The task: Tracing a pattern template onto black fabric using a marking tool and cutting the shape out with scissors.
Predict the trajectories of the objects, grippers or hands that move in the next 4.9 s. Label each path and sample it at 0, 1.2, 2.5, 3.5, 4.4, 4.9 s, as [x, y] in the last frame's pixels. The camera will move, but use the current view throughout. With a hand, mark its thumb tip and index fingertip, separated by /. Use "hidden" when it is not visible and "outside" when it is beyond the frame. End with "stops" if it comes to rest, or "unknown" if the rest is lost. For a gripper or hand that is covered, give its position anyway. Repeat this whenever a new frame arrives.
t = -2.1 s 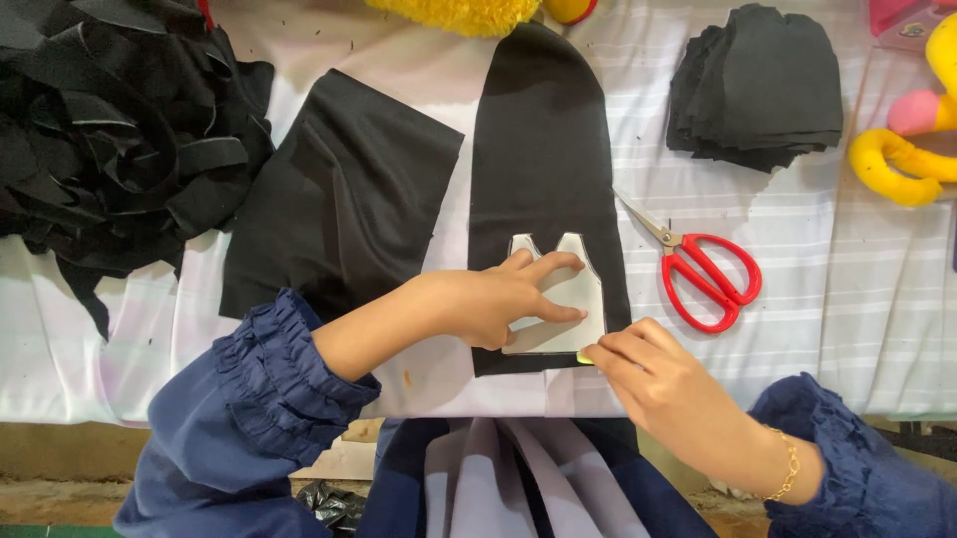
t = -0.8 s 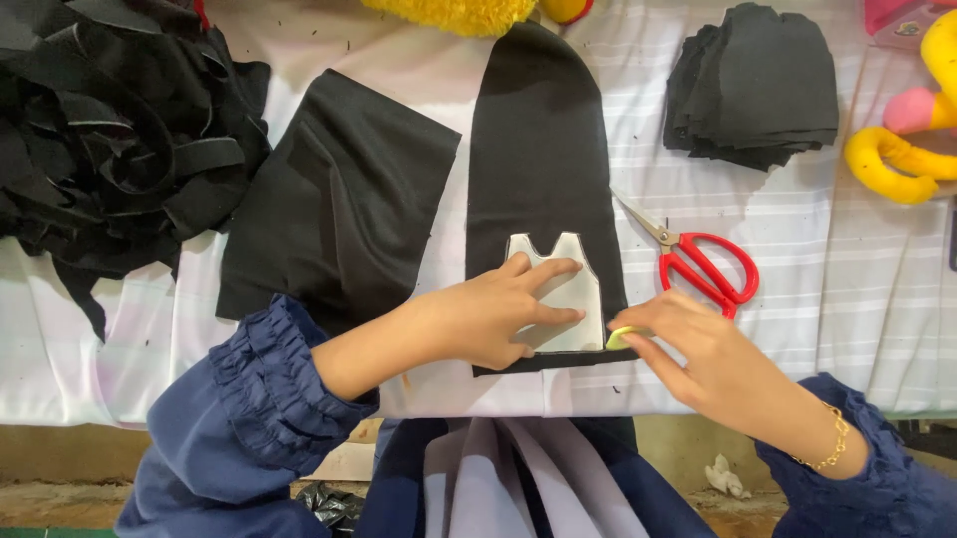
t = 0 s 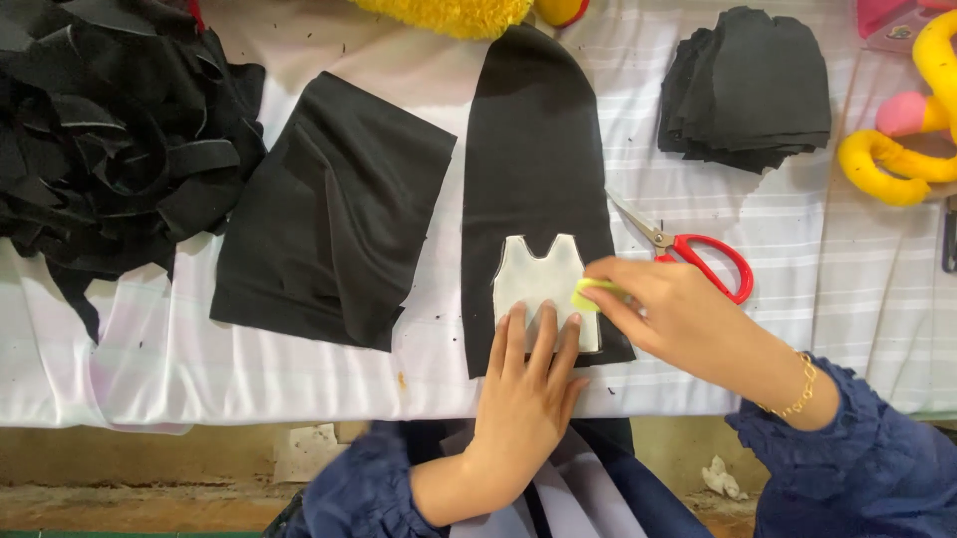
white pattern template: [544, 296] [544, 296] [565, 295] [624, 124] [635, 121] [621, 135]
yellow tailor's chalk: [589, 293] [491, 356] [632, 160] stops
long black fabric strip with curved end: [535, 205] [535, 205] [535, 205] [547, 266] [559, 308] [559, 322]
left hand: [584, 374]/[574, 320] [598, 370]/[571, 320] [487, 320]/[485, 324] [571, 432]/[570, 425] [570, 325]/[577, 246] [582, 390]/[598, 295]
right hand: [587, 299]/[590, 291] [524, 331]/[530, 351] [570, 253]/[613, 247] [672, 116]/[671, 121] [677, 114]/[680, 85] [664, 118]/[663, 96]

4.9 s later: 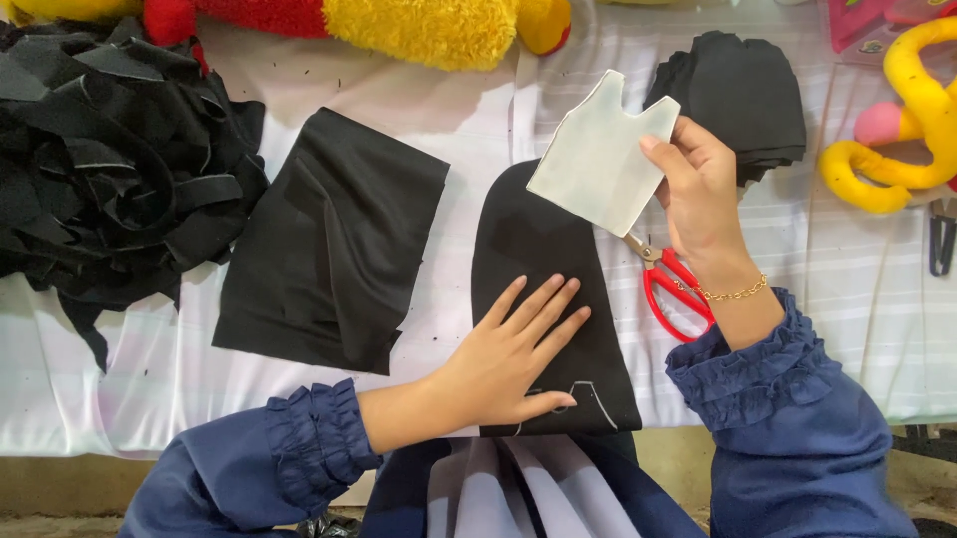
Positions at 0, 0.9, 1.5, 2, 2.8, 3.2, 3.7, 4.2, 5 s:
white pattern template: [601, 157] [580, 286] [553, 313] [546, 319] stops
yellow tailor's chalk: [614, 180] [614, 180] [614, 180] [614, 180] [614, 180] [614, 180] [618, 191] [604, 206] [584, 247]
left hand: [576, 404]/[588, 310] [496, 263]/[517, 250] [514, 264]/[518, 257] [505, 264]/[513, 259] [525, 293]/[512, 274] [520, 297]/[541, 288] [556, 339]/[553, 290] [557, 368]/[561, 293] [554, 366]/[559, 295]
right hand: [643, 139]/[641, 118] [599, 262]/[583, 227] [546, 312]/[563, 251] [544, 337]/[566, 251] [544, 344]/[562, 261] [589, 214]/[599, 213] [600, 195]/[638, 184] [592, 204]/[604, 205] [576, 241]/[588, 249]

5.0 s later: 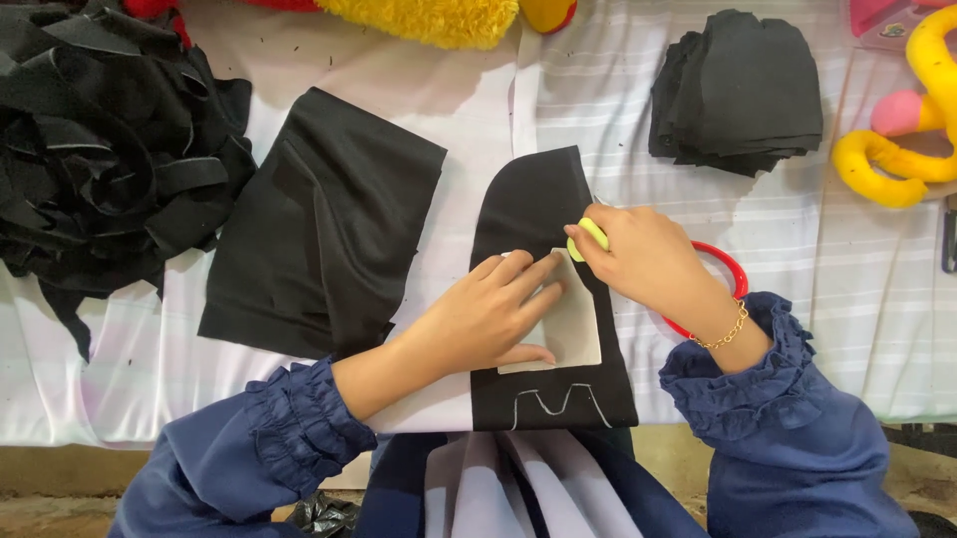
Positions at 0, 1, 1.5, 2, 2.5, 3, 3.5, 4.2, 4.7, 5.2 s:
yellow tailor's chalk: [588, 239] [609, 229] [563, 232] [570, 237] [550, 250] [540, 267] [552, 238] [532, 238] [535, 250] [531, 262]
left hand: [554, 361]/[560, 288] [555, 360]/[571, 296] [553, 355]/[574, 295] [552, 354]/[573, 297] [555, 351]/[571, 298] [552, 349]/[572, 297] [550, 356]/[543, 306] [552, 357]/[525, 285] [552, 351]/[532, 292] [554, 352]/[533, 290]
right hand: [579, 233]/[591, 241] [591, 236]/[595, 227] [559, 238]/[551, 226] [567, 239]/[562, 230] [562, 246]/[550, 247] [550, 265]/[533, 264] [557, 241]/[539, 229] [525, 234]/[525, 226] [527, 249]/[524, 245] [543, 266]/[532, 256]

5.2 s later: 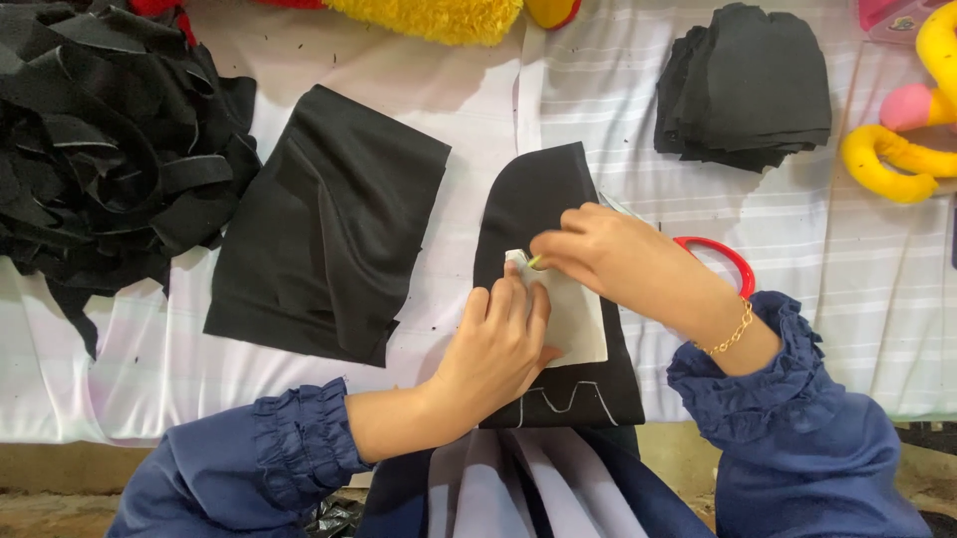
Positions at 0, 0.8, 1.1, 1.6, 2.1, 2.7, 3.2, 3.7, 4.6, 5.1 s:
yellow tailor's chalk: [535, 260] [505, 243] [522, 238] [508, 264] [495, 289] [610, 273] [606, 271] [614, 285] [632, 304] [528, 292]
left hand: [558, 350]/[537, 289] [561, 350]/[537, 285] [560, 347]/[536, 285] [560, 345]/[556, 300] [517, 334]/[546, 298] [547, 351]/[587, 307] [541, 347]/[582, 309] [553, 348]/[582, 307] [554, 343]/[580, 307] [586, 385]/[574, 307]
right hand: [547, 264]/[536, 255] [508, 245]/[502, 236] [526, 243]/[521, 233] [525, 255]/[513, 256] [505, 285]/[493, 294] [609, 262]/[616, 276] [602, 266]/[610, 269] [606, 277]/[620, 284] [627, 303]/[632, 302] [555, 285]/[530, 283]

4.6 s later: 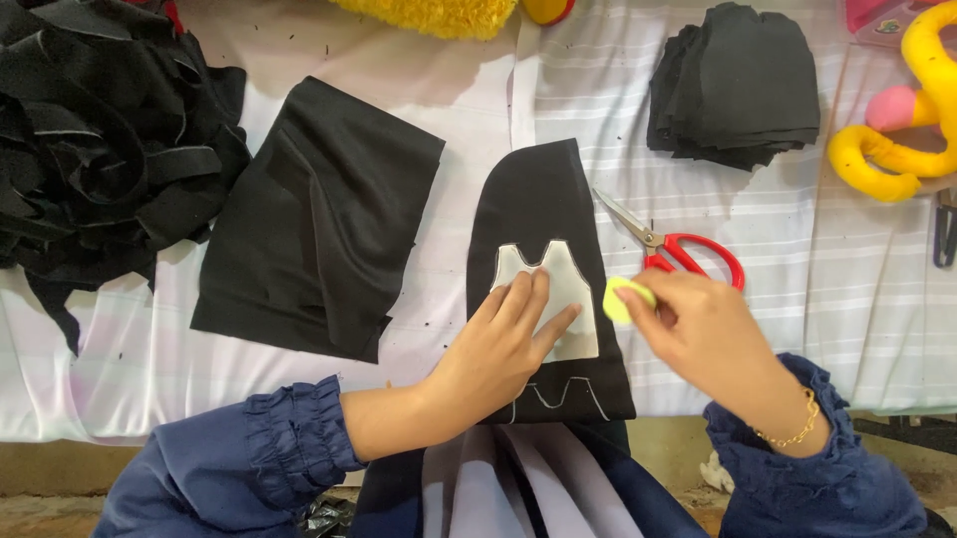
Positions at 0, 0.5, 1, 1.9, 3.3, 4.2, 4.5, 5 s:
yellow tailor's chalk: [625, 299] [522, 286] [496, 292] [489, 372] [580, 333] [489, 353] [493, 364] [501, 370]
left hand: [547, 338]/[573, 302] [579, 380]/[568, 302] [614, 390]/[569, 310] [606, 371]/[546, 369] [485, 343]/[524, 323] [510, 323]/[536, 321] [500, 331]/[536, 323] [498, 344]/[534, 323]
right hand: [621, 297]/[625, 297] [550, 279]/[525, 278] [535, 275]/[499, 281] [511, 348]/[510, 368] [586, 337]/[578, 328] [500, 369]/[497, 362] [504, 374]/[497, 364] [510, 375]/[504, 362]

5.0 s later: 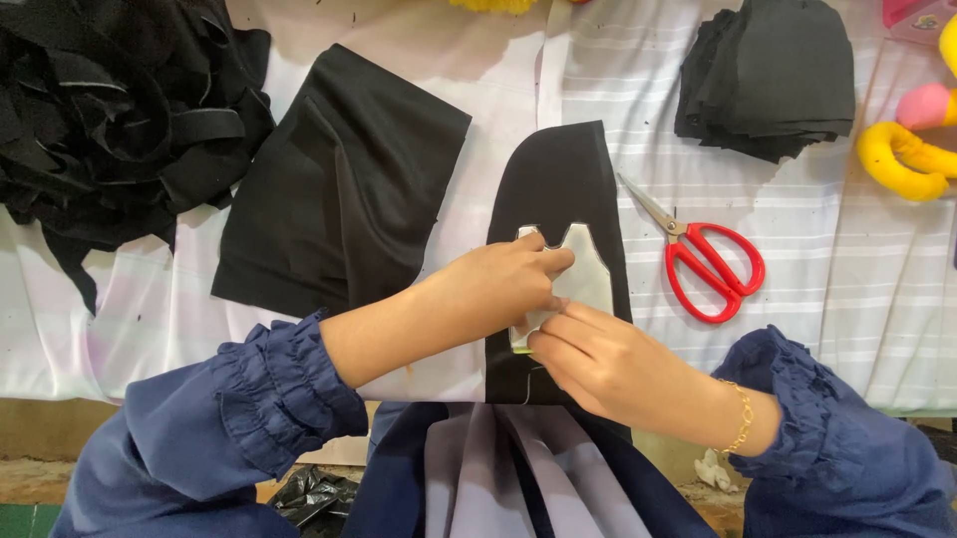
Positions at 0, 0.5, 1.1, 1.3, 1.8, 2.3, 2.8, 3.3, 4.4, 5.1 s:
white pattern template: [565, 290] [565, 290] [565, 290] [565, 290] [565, 290] [565, 290] [565, 290] [565, 290] [510, 87] [509, 82]
yellow tailor's chalk: [522, 350] [523, 356] [610, 336] [594, 348] [603, 347] [642, 321] [634, 336] [678, 175] [663, 137] [663, 137]
long black fabric strip with curved end: [562, 309] [562, 309] [562, 309] [562, 309] [562, 309] [562, 309] [562, 309] [562, 309] [562, 309] [570, 270]
red-handled scissors: [692, 248] [692, 248] [692, 248] [692, 248] [692, 248] [692, 248] [692, 248] [692, 248] [689, 248] [659, 205]
left hand: [514, 327]/[551, 307] [522, 329]/[550, 312] [499, 329]/[564, 299] [498, 330]/[574, 307] [497, 327]/[576, 309] [499, 328]/[579, 309] [499, 326]/[577, 309] [533, 359]/[586, 308] [559, 151]/[501, 84] [519, 135]/[531, 137]
right hand: [530, 355]/[525, 342] [548, 350]/[550, 362] [621, 340]/[617, 338] [605, 347]/[603, 349] [620, 351]/[607, 346] [640, 320]/[636, 318] [632, 335]/[628, 336] [690, 184]/[693, 156] [702, 267]/[694, 219] [650, 216]/[647, 160]

